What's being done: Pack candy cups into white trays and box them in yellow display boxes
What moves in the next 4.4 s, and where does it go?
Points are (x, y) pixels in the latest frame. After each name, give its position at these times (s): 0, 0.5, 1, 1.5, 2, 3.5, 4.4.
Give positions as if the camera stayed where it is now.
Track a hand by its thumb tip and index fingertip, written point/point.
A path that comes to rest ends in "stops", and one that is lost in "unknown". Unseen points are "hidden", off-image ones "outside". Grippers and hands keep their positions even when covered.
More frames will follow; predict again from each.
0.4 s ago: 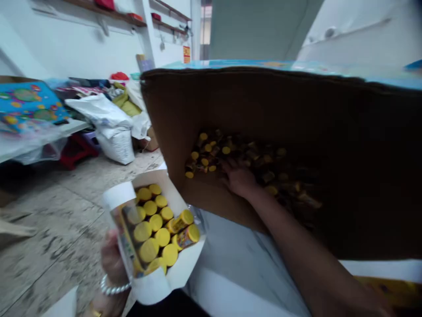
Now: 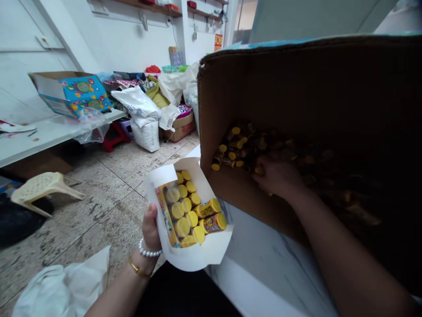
yellow display box with window and white flaps: (187, 215) (188, 217) (187, 217) (190, 220) (188, 220) (191, 221) (195, 225)
yellow-lidded candy cup: (213, 223) (212, 222) (212, 222) (212, 223) (213, 223) (212, 224) (221, 227)
yellow-lidded candy cup: (261, 169) (201, 194) (201, 195) (201, 195) (202, 195) (201, 196) (203, 202)
yellow-lidded candy cup: hidden hidden (265, 193) (216, 183) (197, 182) (196, 185) (196, 191)
yellow-lidded candy cup: hidden hidden hidden hidden hidden (204, 166) (203, 175)
left hand: (156, 203)/(167, 198) (157, 205)/(167, 200) (158, 205)/(166, 201) (157, 205)/(169, 197) (156, 207)/(165, 204) (157, 206)/(170, 202) (161, 213)/(170, 208)
right hand: (252, 172)/(253, 164) (228, 176)/(227, 167) (269, 184)/(268, 175) (214, 185)/(216, 164) (245, 158)/(238, 158) (208, 169)/(213, 162) (196, 179)/(199, 172)

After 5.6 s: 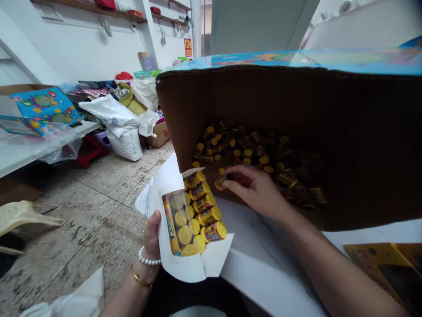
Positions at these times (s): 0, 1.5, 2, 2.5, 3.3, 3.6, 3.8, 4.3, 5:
yellow display box with window and white flaps: (191, 224) (185, 225) (186, 233) (184, 230) (184, 233) (186, 231) (186, 228) (185, 231) (187, 227)
yellow-lidded candy cup: (222, 183) (202, 243) (205, 248) (205, 247) (202, 247) (206, 245) stops
yellow-lidded candy cup: hidden hidden hidden (253, 196) (193, 211) (198, 212) stops
left hand: (160, 209)/(174, 200) (157, 213)/(168, 204) (151, 216)/(167, 203) (154, 217)/(158, 209) (155, 215)/(169, 202) (154, 214)/(171, 200) (154, 213)/(168, 199) (152, 215)/(168, 200) (155, 212)/(171, 198)
right hand: (225, 183)/(224, 176) (199, 234)/(196, 215) (209, 220)/(214, 215) (238, 209)/(237, 203) (200, 213)/(199, 209) (213, 213)/(223, 220) (210, 241)/(223, 239) (219, 245)/(222, 247) (211, 252)/(223, 240)

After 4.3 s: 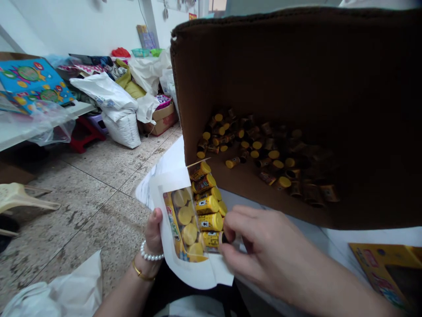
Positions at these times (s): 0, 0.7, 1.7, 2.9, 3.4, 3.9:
yellow display box with window and white flaps: (191, 225) (193, 221) (192, 215) (187, 209) (202, 208) (217, 207)
yellow-lidded candy cup: (212, 240) (216, 241) (240, 204) hidden hidden hidden
yellow-lidded candy cup: (210, 222) (211, 221) (209, 215) (206, 209) (219, 213) (234, 217)
yellow-lidded candy cup: (206, 205) (208, 204) (205, 200) (202, 194) (216, 197) (231, 201)
yellow-lidded candy cup: hidden hidden hidden (211, 225) (224, 230) (239, 235)
left hand: (155, 207)/(173, 191) (159, 204)/(175, 189) (159, 204)/(168, 185) (166, 192)/(175, 178) unknown
right hand: (231, 243)/(234, 245) (222, 249)/(235, 238) (242, 195)/(235, 194) (280, 177)/(289, 181) (245, 181)/(249, 181) (253, 164)/(254, 155)

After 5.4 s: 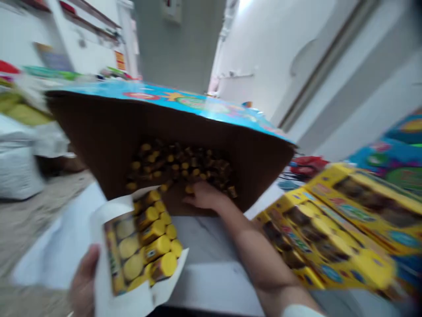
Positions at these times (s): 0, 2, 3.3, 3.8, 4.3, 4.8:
yellow display box with window and white flaps: (137, 251) (121, 252) (139, 258) (139, 266) (130, 255) (117, 247)
yellow-lidded candy cup: (157, 247) (135, 247) (153, 253) (155, 259) (148, 249) (147, 247)
yellow-lidded candy cup: (152, 232) (129, 230) (151, 235) (151, 242) (144, 232) (135, 226)
yellow-lidded candy cup: (163, 267) (142, 266) (157, 274) (159, 281) (153, 266) (154, 262)
yellow-lidded candy cup: (146, 217) (120, 218) (146, 220) (142, 219) (138, 219) (127, 216)
yellow-lidded candy cup: hidden (107, 213) (144, 204) hidden hidden hidden
yellow-lidded candy cup: hidden hidden (169, 193) (142, 208) (134, 204) (120, 204)
left hand: (101, 248)/(111, 237) (73, 251)/(92, 230) (103, 246)/(125, 235) (102, 249)/(123, 235) (96, 247)/(116, 234) (82, 253)/(95, 237)
right hand: (182, 199)/(186, 199) (168, 216)/(163, 219) (168, 194)/(165, 183) (138, 217)/(140, 204) (203, 194)/(202, 193) (145, 260)/(131, 246)

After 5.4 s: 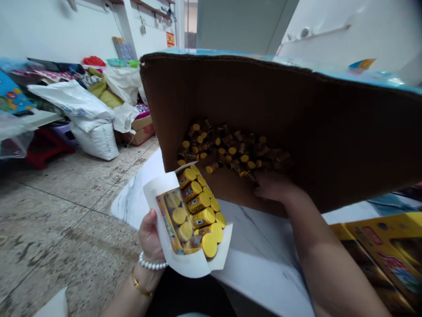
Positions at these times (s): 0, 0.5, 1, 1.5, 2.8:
yellow display box with window and white flaps: (188, 219) (184, 215) (162, 214) (170, 238) (178, 233)
yellow-lidded candy cup: (206, 244) (207, 241) (170, 245) (177, 275) (186, 266)
yellow-lidded candy cup: hidden (198, 219) (164, 225) (172, 247) (181, 240)
yellow-lidded candy cup: hidden hidden (205, 218) (189, 213) (206, 179)
left hand: (157, 211)/(164, 199) (157, 209)/(167, 196) (129, 207)/(137, 194) (134, 214)/(152, 203) (151, 204)/(175, 204)
right hand: (256, 191)/(257, 189) (200, 220)/(198, 204) (206, 225)/(201, 213) (192, 223)/(189, 204) (205, 181)/(203, 166)

